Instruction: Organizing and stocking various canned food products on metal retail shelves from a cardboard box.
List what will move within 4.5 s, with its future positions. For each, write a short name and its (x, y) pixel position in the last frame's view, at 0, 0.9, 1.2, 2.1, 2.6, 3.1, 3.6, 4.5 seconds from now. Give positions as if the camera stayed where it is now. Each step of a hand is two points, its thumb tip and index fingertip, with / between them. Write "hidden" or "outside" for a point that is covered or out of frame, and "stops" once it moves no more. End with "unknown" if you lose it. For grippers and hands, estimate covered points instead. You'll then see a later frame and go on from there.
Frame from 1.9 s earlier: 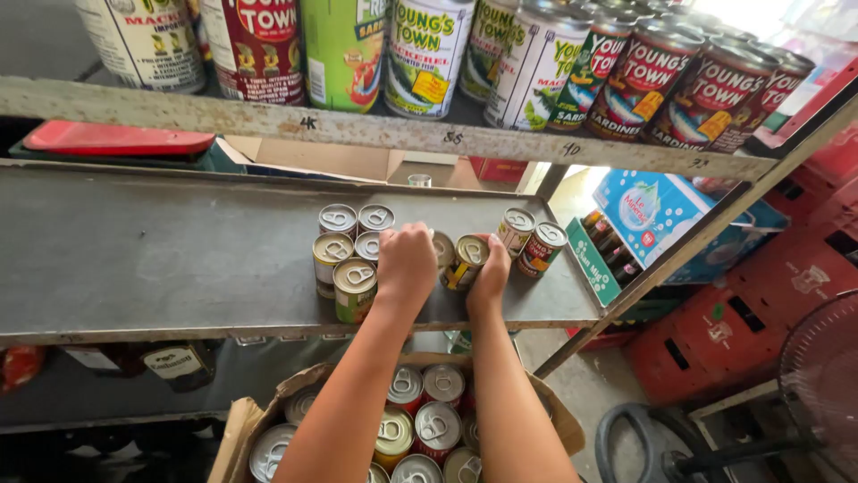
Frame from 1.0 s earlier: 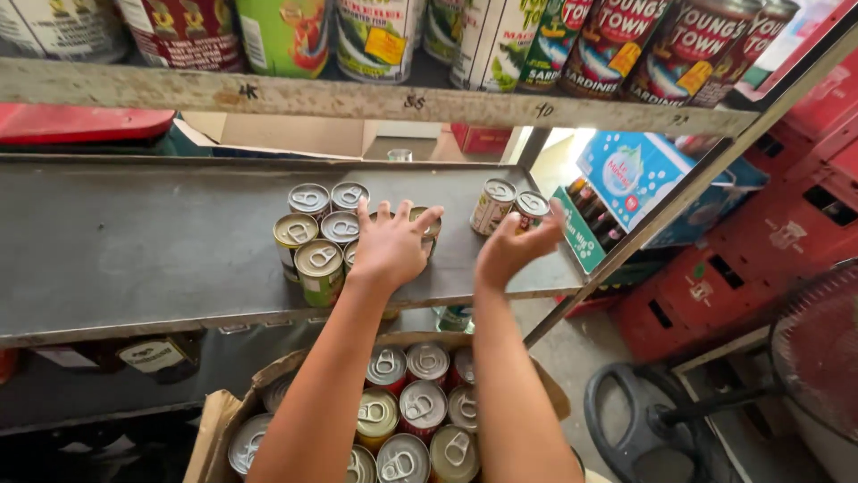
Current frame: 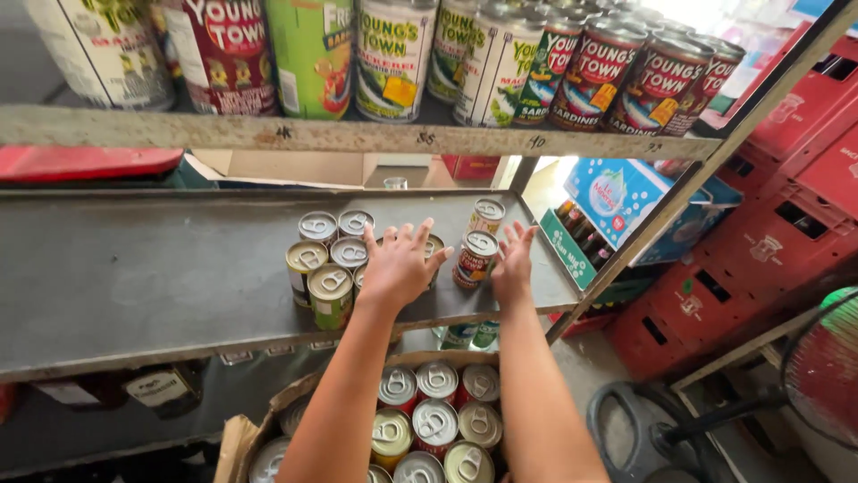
red Young's Town sardine can: (475, 259) (448, 283) (445, 285) (435, 289) (440, 286) (444, 289) (552, 80) (470, 17)
dark green Young's Town can with gold lid: (430, 252) (417, 275) (411, 286) stops
white Young's Town mackerel can: (485, 217) (448, 243) (445, 249) (436, 258) (442, 263) stops
light green Fresca sardine can: (330, 297) (330, 297) (327, 299) (319, 305) (343, 433) stops
black Family sardine can: (304, 271) (304, 271) (304, 271) (292, 259) (292, 283) (292, 333) stops
left hand: (447, 252)/(425, 219) (455, 289)/(438, 234) (405, 227)/(400, 190) (267, 246)/(272, 244) (320, 227)/(300, 191) (411, 332)/(408, 296) (536, 192)/(503, 63) (458, 137)/(481, 42)
right hand: (536, 228)/(515, 219) (468, 235)/(435, 237) (469, 242)/(458, 237) (463, 239)/(442, 235) (483, 243)/(488, 230) (430, 308)/(452, 269) (540, 139)/outside (468, 157)/(498, 80)

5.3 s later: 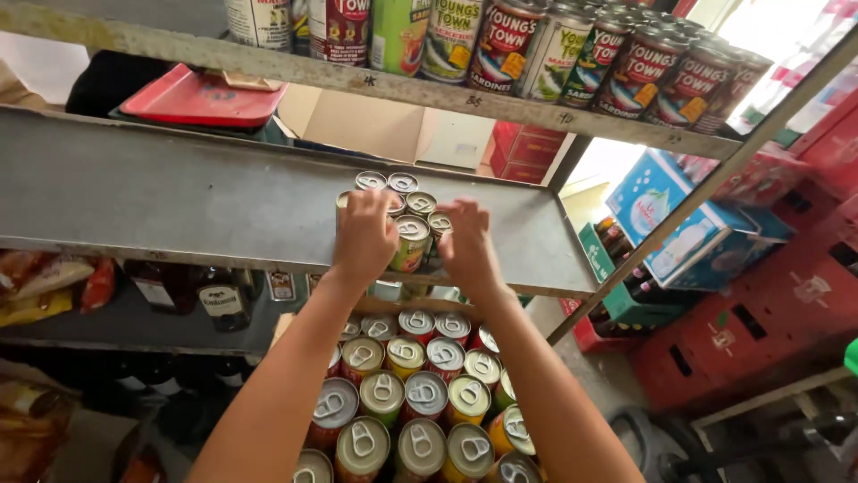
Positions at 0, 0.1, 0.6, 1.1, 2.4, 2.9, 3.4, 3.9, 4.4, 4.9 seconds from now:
light green Fresca sardine can: (410, 243) (410, 245) (411, 247) (623, 56) (594, 52) (600, 71) stops
dark green Young's Town can with gold lid: (438, 225) hidden hidden hidden hidden hidden (445, 233) (450, 230) (605, 68) (557, 43)
left hand: (390, 225)/(395, 203) (391, 243)/(397, 223) (398, 251)/(408, 233) (540, 159)/(587, 65) (565, 136)/(579, 82) (465, 216)/(488, 185) (430, 229)/(433, 213) (427, 210)/(432, 206) (513, 176)/(546, 93) (530, 129)/(537, 61)
right hand: (447, 239)/(437, 209) (434, 256)/(428, 230) (417, 267)/(423, 249) (602, 64)/(650, 32) (578, 126)/(598, 63) (522, 198)/(546, 149) (449, 250)/(450, 222) (440, 243)/(460, 221) (582, 94)/(670, 82) (544, 107)/(584, 45)

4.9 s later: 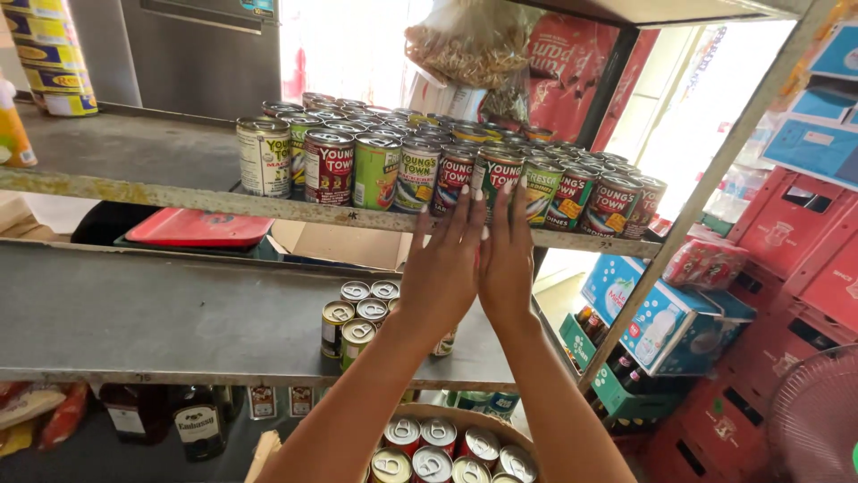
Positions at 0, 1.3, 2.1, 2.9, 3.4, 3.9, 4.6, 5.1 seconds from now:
white Young's Town mackerel can: (444, 343) (444, 343) (442, 326) (498, 178) (488, 176) (468, 170) (473, 180) (473, 180)
left hand: (477, 246)/(475, 199) (433, 327)/(443, 285) (426, 337)/(431, 301) (473, 247)/(476, 176) (476, 243)/(477, 186) (464, 235)/(454, 182) (388, 293)/(400, 263) (325, 338)/(324, 348)
right hand: (487, 229)/(508, 187) (485, 336)/(490, 300) (438, 345)/(452, 323) (481, 202)/(532, 158) (474, 252)/(487, 211) (474, 248)/(472, 204) (447, 308)/(451, 265) (360, 354)/(369, 334)

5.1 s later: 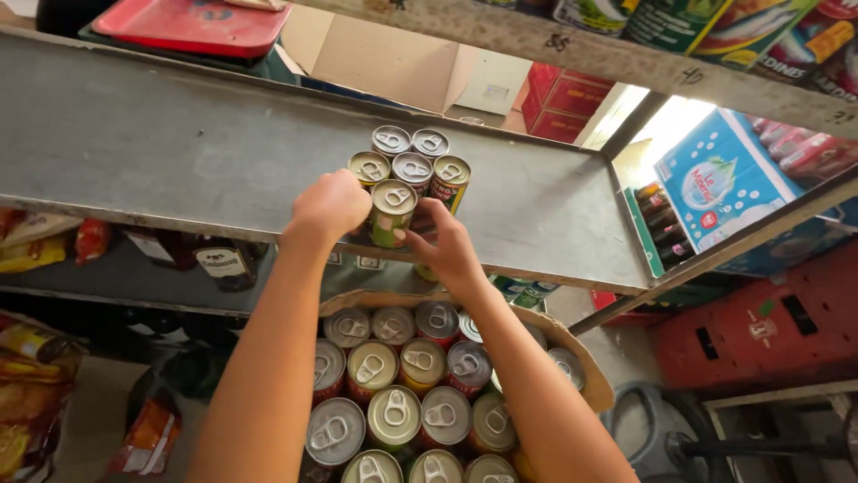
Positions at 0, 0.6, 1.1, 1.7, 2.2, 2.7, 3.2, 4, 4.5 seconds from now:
light green Fresca sardine can: (391, 215) (445, 174) outside outside outside outside stops
dark green Young's Town can with gold lid: (449, 182) (449, 182) (449, 182) (449, 182) (449, 182) (449, 182) (449, 182) (448, 181) (653, 80)
left hand: (354, 202)/(352, 212) (407, 165)/(409, 164) (720, 35)/outside (589, 77)/outside (577, 55)/outside (519, 134)/(568, 66) (364, 158)/(379, 152) (424, 193)/(419, 191) (658, 152)/(660, 0)
right hand: (399, 231)/(411, 203) (447, 204)/(472, 162) outside (617, 94)/outside (617, 93)/outside (604, 151)/(632, 83) (482, 192)/(497, 145) (444, 202)/(446, 178) (637, 153)/(687, 45)

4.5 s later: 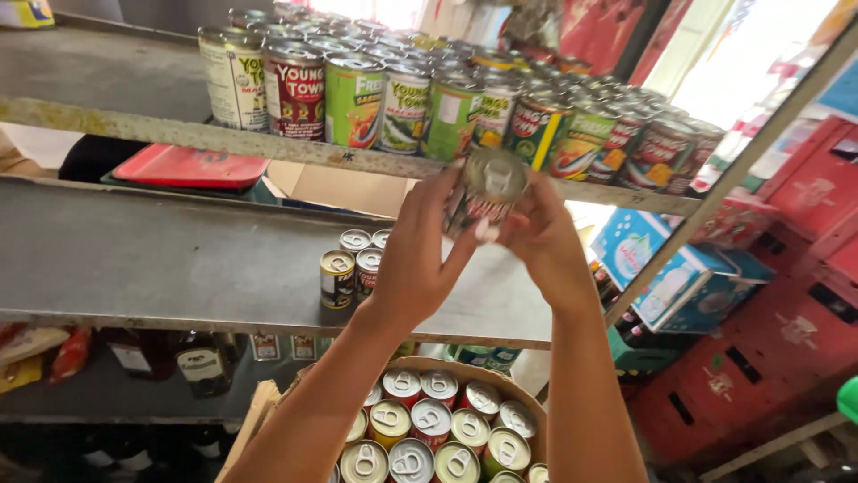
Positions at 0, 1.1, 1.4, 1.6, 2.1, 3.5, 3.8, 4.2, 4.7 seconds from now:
dark green Young's Town can with gold lid: (484, 195) (506, 115) (504, 113) (503, 106) (489, 132) stops
dark Young's Town can with silver lid: (369, 271) (369, 271) (369, 271) (369, 271) (369, 271) (394, 283) (457, 256) (529, 143) (500, 119)
left hand: (478, 228)/(453, 166) (481, 200)/(493, 139) (476, 193)/(487, 136) (478, 191)/(484, 132) (462, 216)/(480, 173) (378, 277)/(373, 265) (453, 282)/(442, 226) (513, 205)/(524, 104) (464, 205)/(481, 143)
right hand: (488, 232)/(498, 177) (512, 206)/(521, 144) (512, 201)/(515, 140) (510, 199)/(511, 135) (495, 212)/(501, 153) (395, 306)/(402, 290) (457, 285)/(460, 261) (517, 184)/(531, 158) (486, 188)/(502, 140)

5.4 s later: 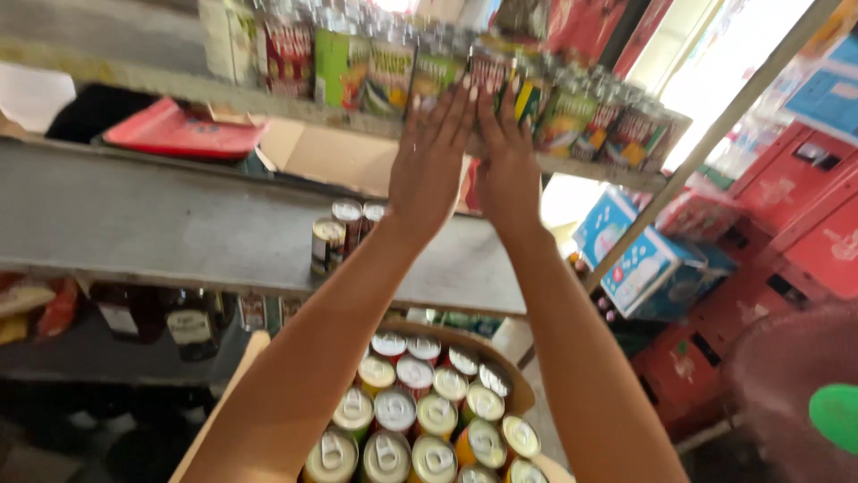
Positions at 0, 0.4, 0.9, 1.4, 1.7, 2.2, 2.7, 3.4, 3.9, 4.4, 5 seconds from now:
light green Fresca sardine can: (433, 81) (445, 90) (436, 100) stops
black Family sardine can: (327, 246) (327, 246) (327, 246) (327, 246) (327, 246) (369, 253) (551, 122) (525, 98) (519, 85) (506, 121) (506, 121)
left hand: (452, 152)/(468, 96) (447, 158)/(468, 114) (379, 199)/(385, 169) (350, 231)/(357, 222) (285, 213)/(289, 217) (350, 217)/(350, 247) (506, 190)/(513, 116) (501, 181)/(514, 120) (502, 166)/(506, 111) (443, 224)/(469, 194) (317, 228)/(315, 204)
right hand: (491, 158)/(486, 88) (484, 168)/(482, 104) (468, 232)/(463, 174) (398, 261)/(404, 235) (348, 267)/(355, 251) (366, 269)/(378, 244) (527, 156)/(558, 128) (508, 176)/(525, 121) (508, 157)/(524, 110) (498, 227)/(503, 170) (406, 260)/(411, 227)

